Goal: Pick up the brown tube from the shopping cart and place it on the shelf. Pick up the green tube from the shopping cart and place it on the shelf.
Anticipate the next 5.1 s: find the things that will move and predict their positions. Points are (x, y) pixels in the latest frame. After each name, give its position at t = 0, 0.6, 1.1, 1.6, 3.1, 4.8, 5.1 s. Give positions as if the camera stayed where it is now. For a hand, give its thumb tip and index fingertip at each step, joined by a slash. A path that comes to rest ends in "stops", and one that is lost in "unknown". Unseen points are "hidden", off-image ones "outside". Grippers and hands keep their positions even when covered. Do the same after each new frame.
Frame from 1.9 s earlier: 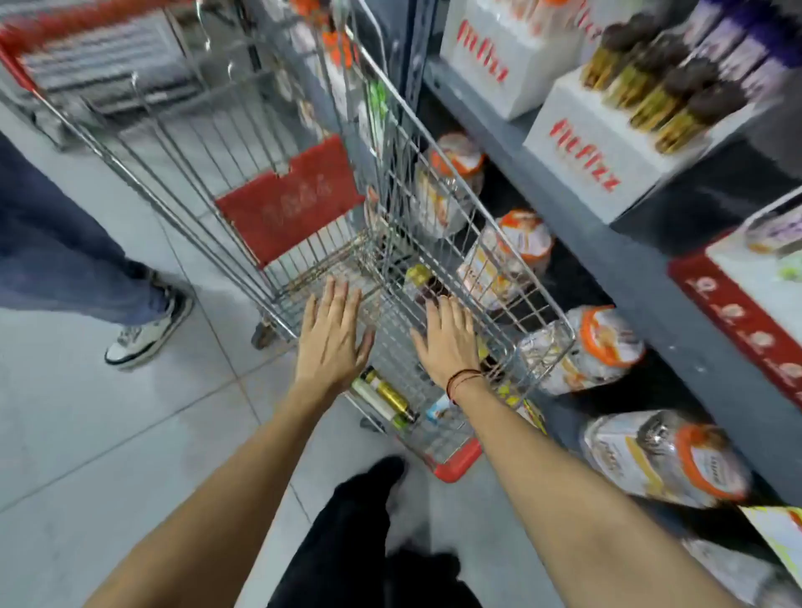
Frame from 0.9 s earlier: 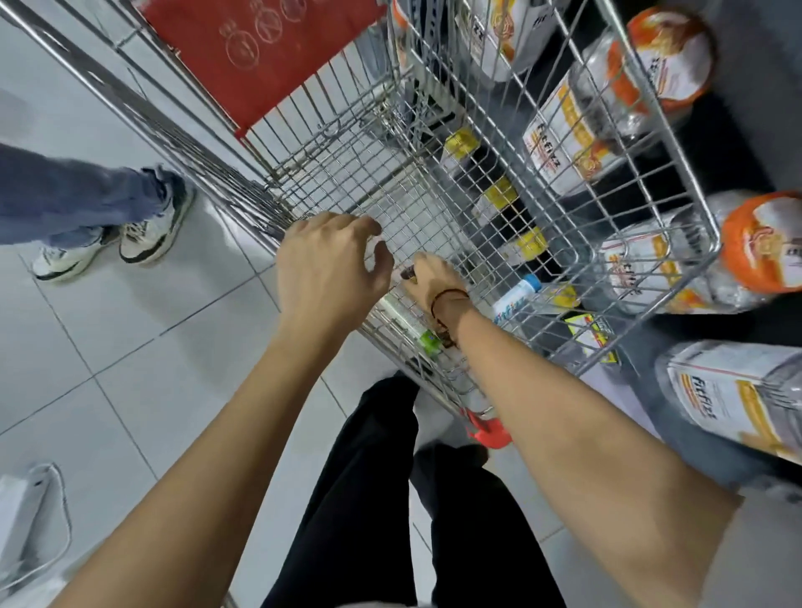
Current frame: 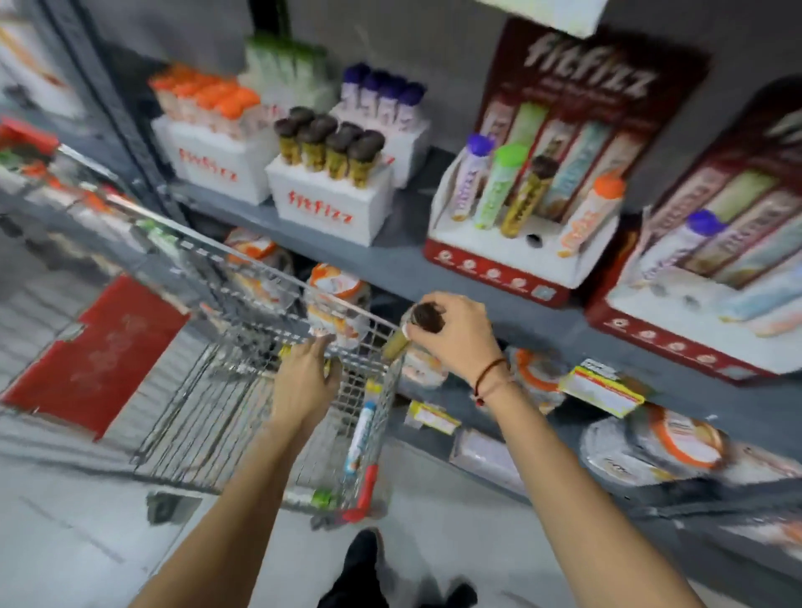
brown tube with dark cap: (411, 331) (663, 299) (753, 297) (783, 291) (766, 277) hidden hidden
left hand: (334, 360)/(331, 337) (504, 347)/(511, 314) (503, 346)/(511, 316) (550, 362)/(554, 325) (555, 362)/(562, 323) (234, 434)/(236, 433) (234, 431)/(236, 431)
right hand: (409, 326)/(415, 312) (669, 278)/(663, 255) (755, 262)/(774, 241) outside/(784, 245) (760, 259)/(766, 230) (284, 481)/(283, 476) (259, 481)/(249, 477)

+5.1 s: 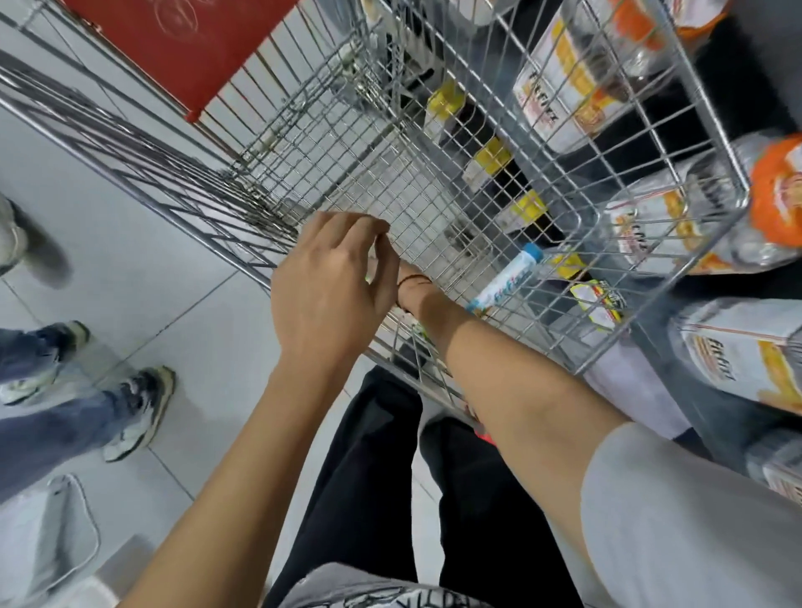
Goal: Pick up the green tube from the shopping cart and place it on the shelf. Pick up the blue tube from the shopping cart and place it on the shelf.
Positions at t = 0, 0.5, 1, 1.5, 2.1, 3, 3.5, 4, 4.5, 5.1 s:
green tube with green cap: (430, 322) (444, 302) (505, 304) outside hidden hidden hidden hidden hidden hidden
left hand: (382, 234)/(382, 232) (382, 237)/(381, 233) (387, 247)/(385, 234) (680, 230)/(689, 220) outside outside outside outside outside outside
right hand: (369, 272)/(358, 258) (418, 283)/(425, 259) (533, 301)/(510, 268) outside unknown

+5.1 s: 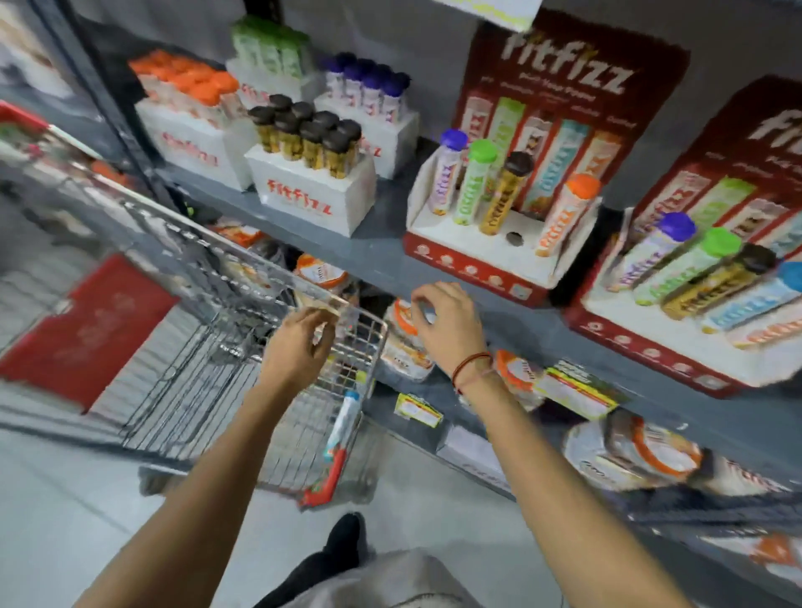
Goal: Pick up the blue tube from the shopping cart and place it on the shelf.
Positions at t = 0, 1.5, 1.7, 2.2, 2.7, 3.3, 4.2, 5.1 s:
blue tube with blue cap: (341, 424) (324, 443) (323, 444) (317, 392) (380, 307) (563, 223) (548, 197) (548, 206)
left hand: (330, 326)/(335, 321) (233, 405)/(227, 420) (233, 405)/(228, 420) (236, 412)/(233, 426) (315, 358)/(318, 348) (468, 327)/(478, 293) (459, 327)/(477, 293) (475, 303)/(486, 274)
right hand: (419, 302)/(416, 301) (332, 408)/(341, 398) (333, 402)/(343, 391) (328, 387)/(315, 379) (397, 308)/(387, 282) (597, 218)/(581, 183) (555, 171)/(566, 153) (584, 190)/(601, 166)

